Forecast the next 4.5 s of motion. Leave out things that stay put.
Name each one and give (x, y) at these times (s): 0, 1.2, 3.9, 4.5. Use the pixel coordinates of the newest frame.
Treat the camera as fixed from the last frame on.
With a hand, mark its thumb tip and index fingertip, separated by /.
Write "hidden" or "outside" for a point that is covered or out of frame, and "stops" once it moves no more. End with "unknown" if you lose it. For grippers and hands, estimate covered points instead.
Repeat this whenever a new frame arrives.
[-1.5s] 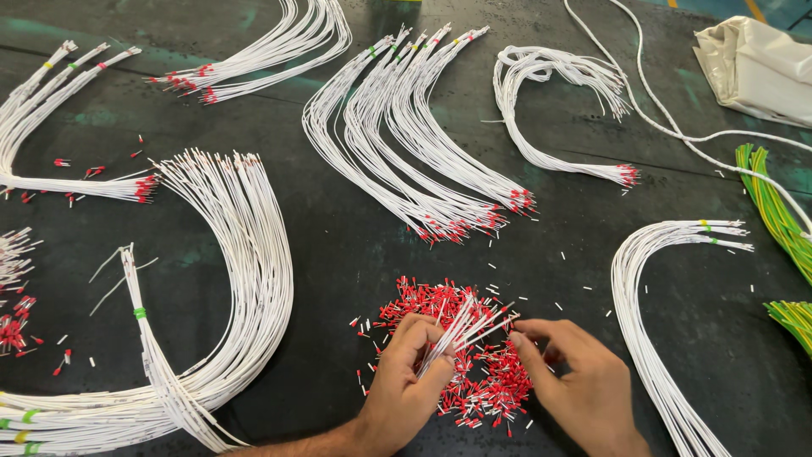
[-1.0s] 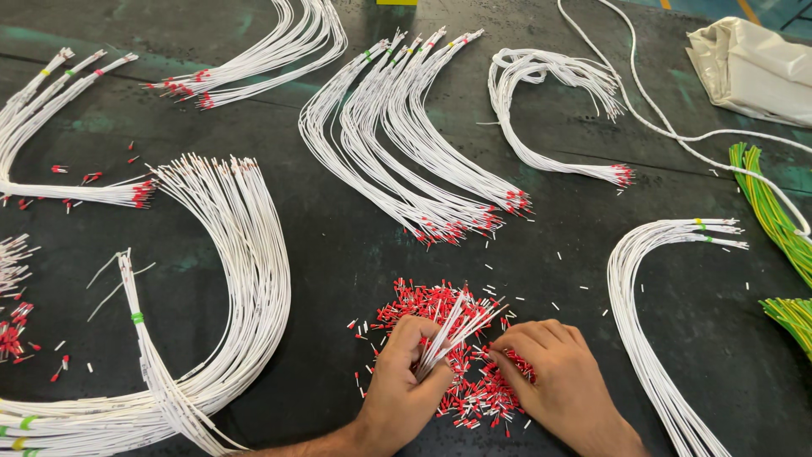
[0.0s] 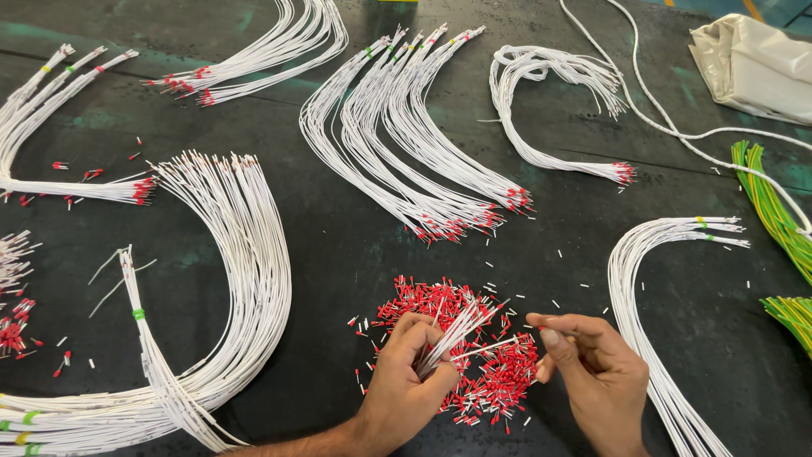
bundle of white wires with red ferrules: (449, 336) (442, 333) (429, 351) (456, 328)
left hand: (447, 368)/(444, 358) (446, 359)/(440, 348) (422, 377)/(417, 352) (451, 355)/(449, 344)
right hand: (552, 336)/(548, 322) (508, 352)/(516, 324) unknown

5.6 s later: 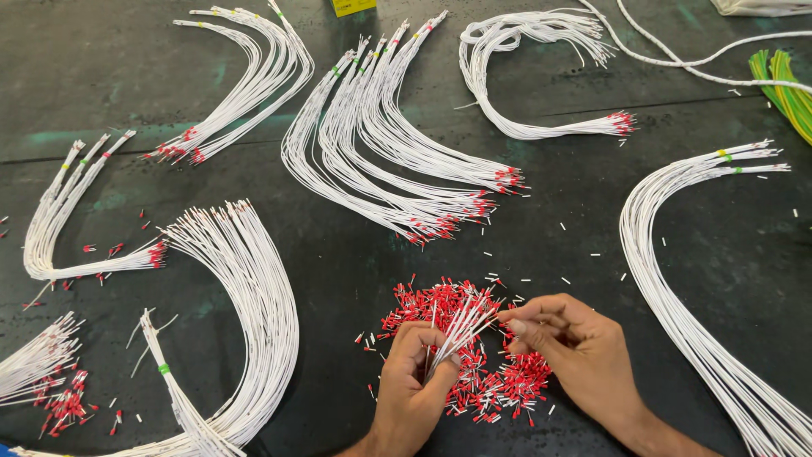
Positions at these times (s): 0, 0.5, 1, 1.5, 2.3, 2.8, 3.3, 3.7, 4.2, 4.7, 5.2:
right hand: (522, 325)/(517, 314) (525, 321)/(521, 314) (523, 327)/(519, 318) (507, 344)/(526, 332) (476, 396)/(474, 361) (486, 389)/(480, 363) (496, 370)/(485, 352) (494, 354)/(503, 337) (536, 313)/(527, 296) (531, 305)/(525, 297) (530, 314)/(519, 308)

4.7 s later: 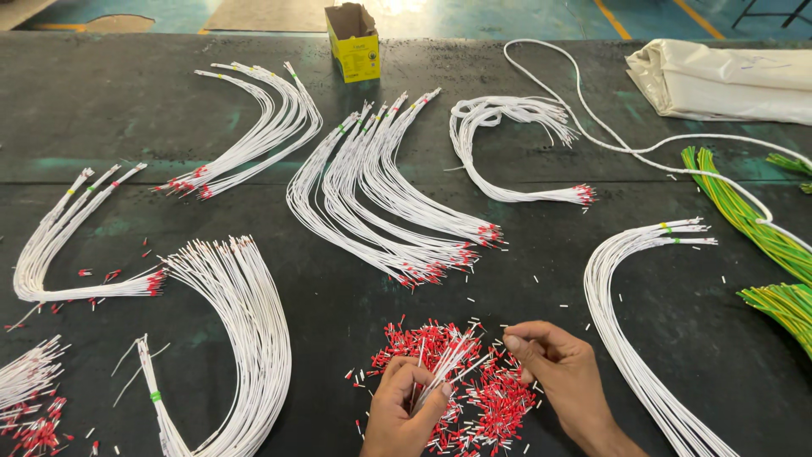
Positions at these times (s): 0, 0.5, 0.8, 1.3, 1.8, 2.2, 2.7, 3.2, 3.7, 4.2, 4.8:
left hand: (445, 388)/(436, 392) (446, 389)/(436, 391) (445, 388)/(435, 391) (435, 391)/(431, 383) (437, 389)/(436, 385) (433, 395)/(436, 381) (433, 396)/(434, 381) (437, 393)/(434, 373) (439, 395)/(439, 380) stops
right hand: (510, 344)/(505, 337) (509, 351)/(500, 346) (498, 361)/(490, 355) (466, 413)/(466, 372) (468, 405)/(469, 394) (480, 377)/(474, 358) (509, 349)/(505, 334) (498, 350)/(491, 341) (497, 357)/(488, 348) (497, 358)/(488, 348) (478, 372)/(477, 350)

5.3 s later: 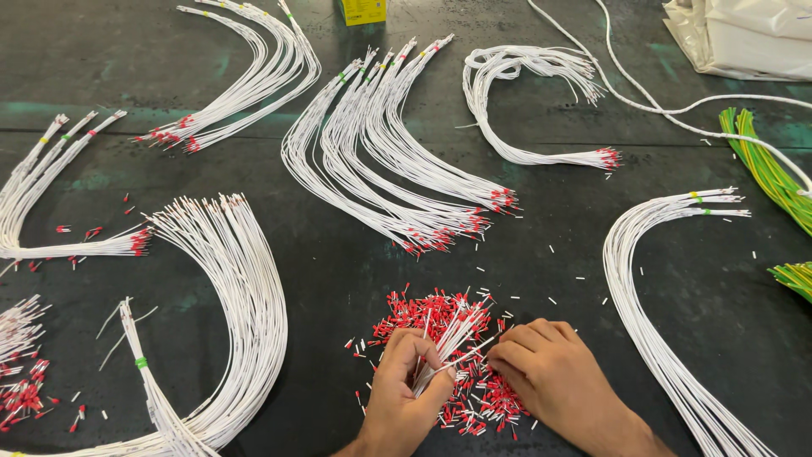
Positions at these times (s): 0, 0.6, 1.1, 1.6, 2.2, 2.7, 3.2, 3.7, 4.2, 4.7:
right hand: (493, 369)/(494, 355) (521, 338)/(518, 323) (496, 383)/(491, 363) (496, 363)/(491, 344) (495, 367)/(499, 349) (506, 350)/(500, 331) (505, 349)/(497, 334) (538, 326)/(527, 313) (524, 334)/(515, 323) (510, 356)/(510, 349)

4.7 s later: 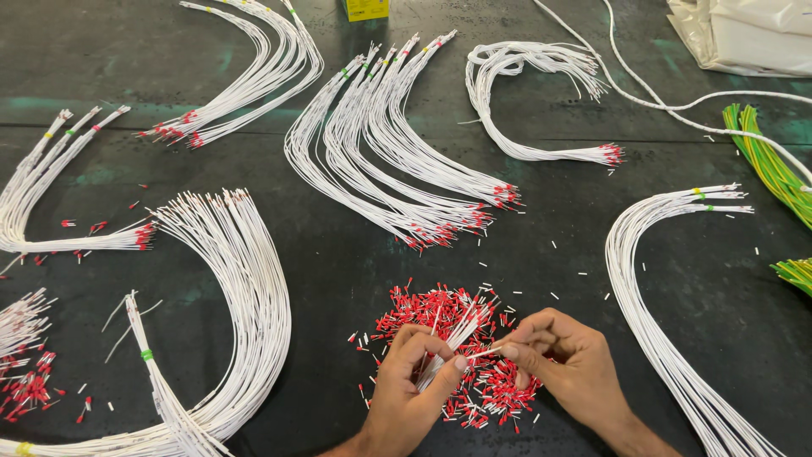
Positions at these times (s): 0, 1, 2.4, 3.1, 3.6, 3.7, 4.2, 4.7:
bundle of white wires with red ferrules: (454, 339) (476, 373) (512, 413) (509, 401) (471, 368) (466, 369) (495, 373) (490, 348)
left hand: (462, 365)/(453, 364) (468, 391)/(466, 376) (501, 424)/(515, 424) (498, 408)/(512, 410) (458, 384)/(477, 394) (453, 384)/(473, 390) (477, 390)/(497, 372) (468, 375)/(482, 362)
right hand: (512, 349)/(513, 342) (488, 381)/(474, 363) (621, 385)/(485, 334) (625, 395)/(501, 318) (546, 364)/(510, 330) (530, 382)/(502, 356) (497, 388)/(481, 382) (504, 370)/(500, 373)

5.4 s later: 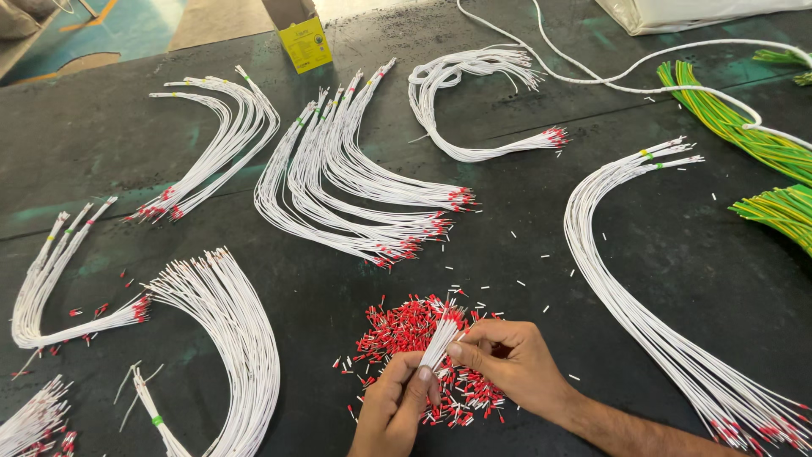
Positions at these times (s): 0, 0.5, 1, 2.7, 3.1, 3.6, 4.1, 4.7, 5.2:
bundle of white wires with red ferrules: (438, 345) (446, 352) (463, 362) outside (735, 151) (746, 270) (718, 277) (709, 281) outside
left hand: (423, 372)/(438, 361) (431, 378)/(445, 360) (437, 389)/(440, 362) outside (737, 117)/(773, 94) (723, 347)/(760, 339) (736, 391)/(750, 387) (726, 392)/(744, 384) outside
right hand: (457, 349)/(454, 354) (449, 363)/(440, 361) (461, 382)/(458, 368) (538, 380)/(547, 342) (527, 375)/(536, 342) (498, 393)/(491, 368) (534, 424)/(506, 354) (517, 400)/(495, 346) (498, 406)/(477, 363)

